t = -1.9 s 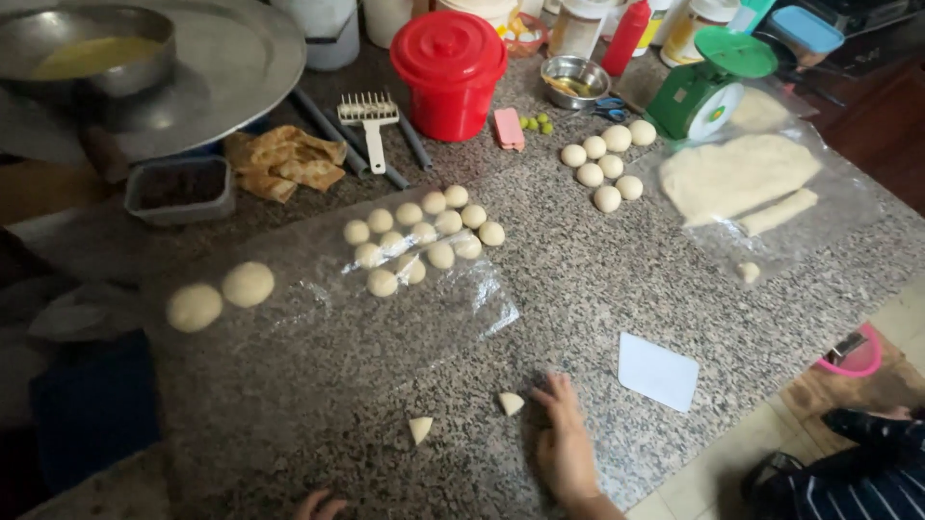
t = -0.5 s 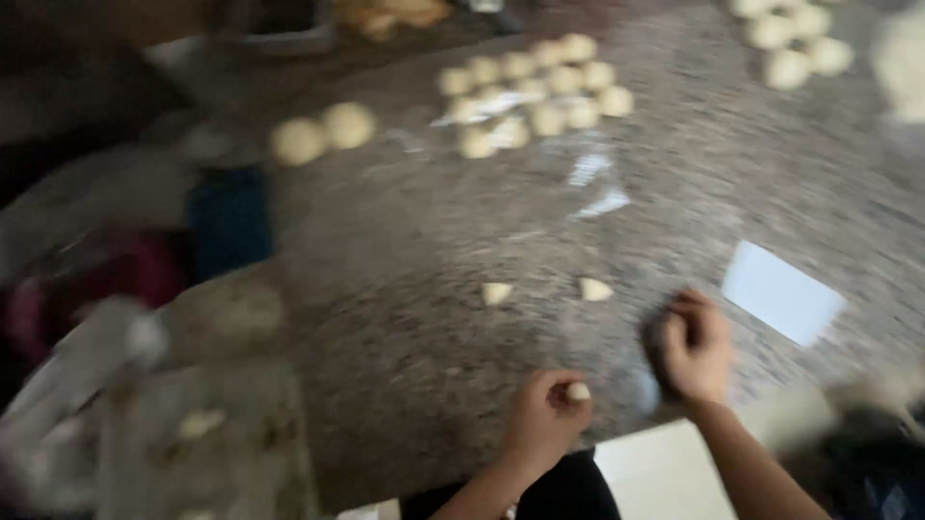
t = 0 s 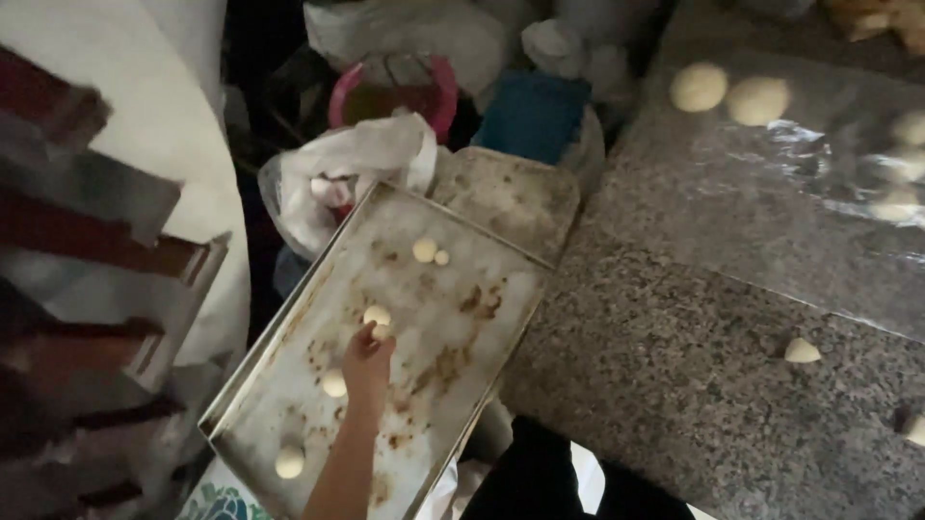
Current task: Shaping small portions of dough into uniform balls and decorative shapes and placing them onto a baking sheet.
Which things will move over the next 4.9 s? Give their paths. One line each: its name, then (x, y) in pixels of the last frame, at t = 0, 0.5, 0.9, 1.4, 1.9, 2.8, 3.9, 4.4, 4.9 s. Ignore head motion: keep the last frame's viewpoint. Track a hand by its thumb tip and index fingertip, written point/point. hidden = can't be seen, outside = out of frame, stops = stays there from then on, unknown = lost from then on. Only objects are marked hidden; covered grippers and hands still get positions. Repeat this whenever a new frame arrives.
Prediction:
small dough ball: (382, 332) (396, 333) (392, 334) (387, 331) (400, 336) stops
left hand: (393, 338)/(376, 324) (399, 339)/(397, 320) (394, 340)/(390, 322) (402, 337)/(373, 308) (652, 349)/(644, 313) (657, 350)/(647, 327) (647, 347)/(632, 329) stops

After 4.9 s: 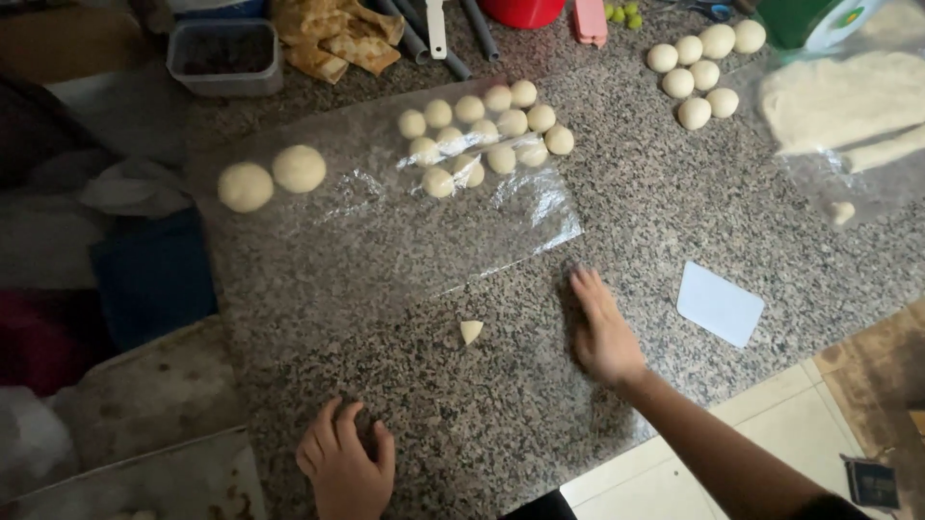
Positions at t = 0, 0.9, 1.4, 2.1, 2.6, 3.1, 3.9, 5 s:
small dough piece: (557, 344) (557, 344) (410, 484) outside outside hidden hidden hidden
left hand: (377, 422)/(358, 411) (429, 433)/(432, 410) (559, 364)/(565, 364) outside outside outside (402, 401)/(391, 383) (403, 402)/(392, 386)
right hand: (587, 328)/(566, 278) (630, 328)/(665, 301) (627, 328)/(649, 305) unknown

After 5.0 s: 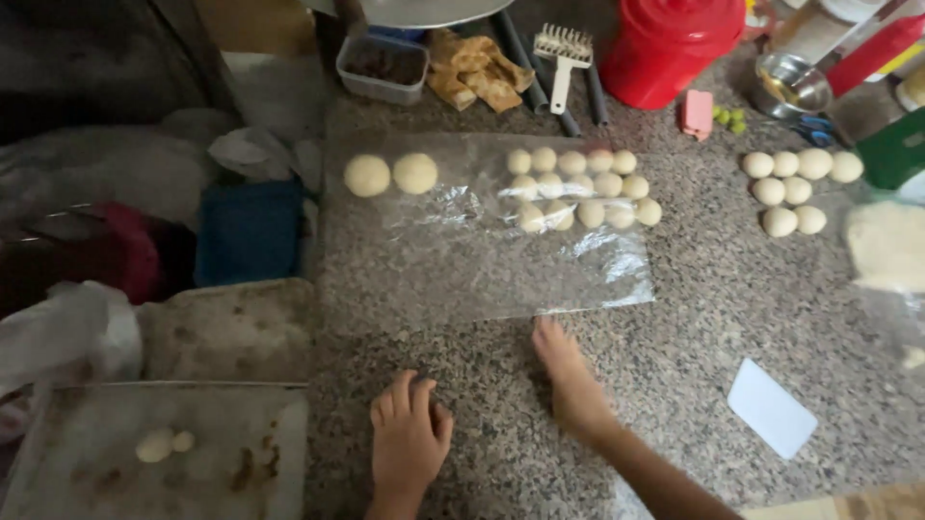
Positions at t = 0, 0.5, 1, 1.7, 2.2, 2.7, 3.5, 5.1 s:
small dough piece: (522, 366) (522, 366) (522, 366) (522, 366) (522, 366) (522, 366) (522, 366) outside
left hand: (439, 407)/(432, 389) (440, 406)/(431, 389) (440, 407)/(431, 387) (437, 405)/(431, 388) (437, 406)/(429, 389) (436, 407)/(428, 389) (486, 404)/(476, 387) outside
right hand: (588, 391)/(535, 327) (571, 396)/(535, 358) (601, 361)/(564, 302) (577, 367)/(556, 321) (569, 344)/(547, 283) (520, 370)/(522, 309) (617, 424)/(634, 388) unknown

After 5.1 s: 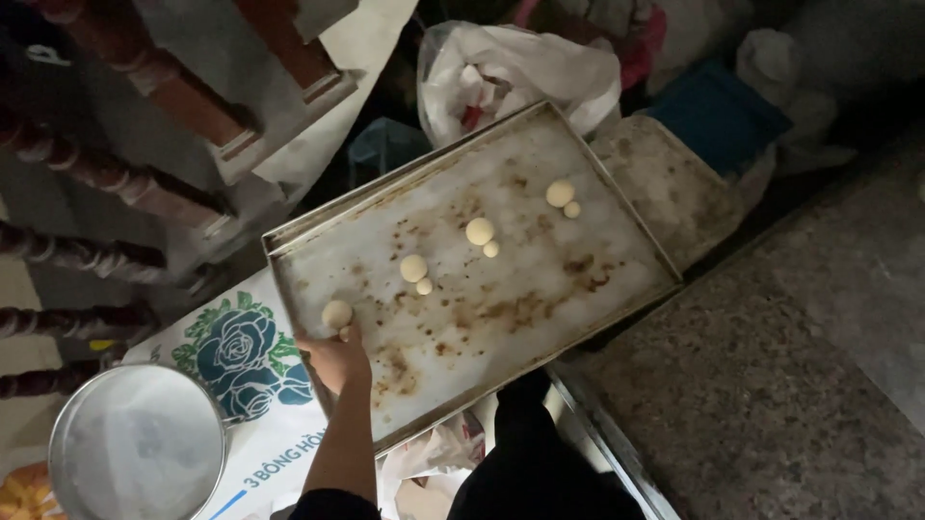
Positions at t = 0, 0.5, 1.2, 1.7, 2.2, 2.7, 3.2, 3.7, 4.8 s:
left hand: (352, 330)/(304, 332) (419, 298)/(407, 315) outside outside outside outside outside outside unknown

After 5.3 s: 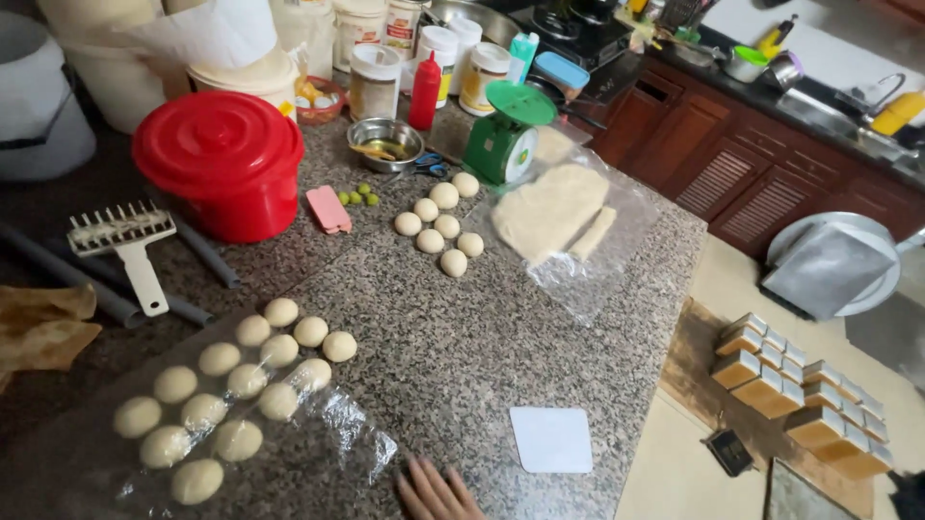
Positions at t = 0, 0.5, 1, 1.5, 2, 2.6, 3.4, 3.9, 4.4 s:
right hand: (394, 507)/(389, 459) outside/(381, 479) outside/(358, 485) outside outside outside outside outside outside

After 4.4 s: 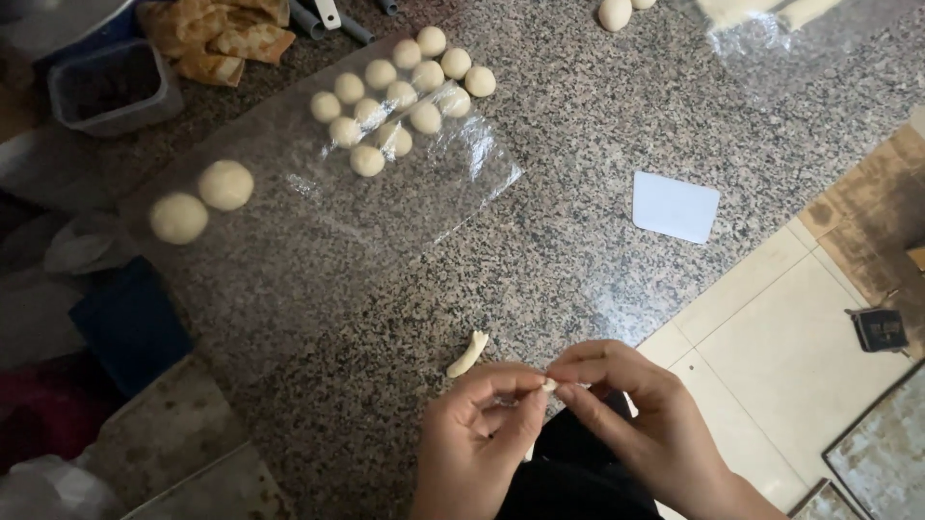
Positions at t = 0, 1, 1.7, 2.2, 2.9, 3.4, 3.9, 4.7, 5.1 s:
tiny dough bit: (549, 384) (554, 391) (550, 389) (557, 412) (532, 401) (536, 401) (520, 392) (542, 410) (546, 402)
left hand: (542, 396)/(545, 387) (546, 398)/(552, 385) (551, 397)/(553, 388) (546, 413)/(543, 387) (525, 410)/(531, 388) (525, 411)/(548, 399) (517, 409)/(553, 399) (550, 424)/(574, 397) (545, 402)/(565, 406)
right hand: (565, 396)/(550, 377) (565, 397)/(545, 383) (565, 397)/(549, 388) (569, 414)/(559, 417) (559, 406)/(528, 397) (551, 410)/(549, 400) (535, 405)/(536, 393) (552, 407)/(523, 398) (558, 419)/(527, 389)

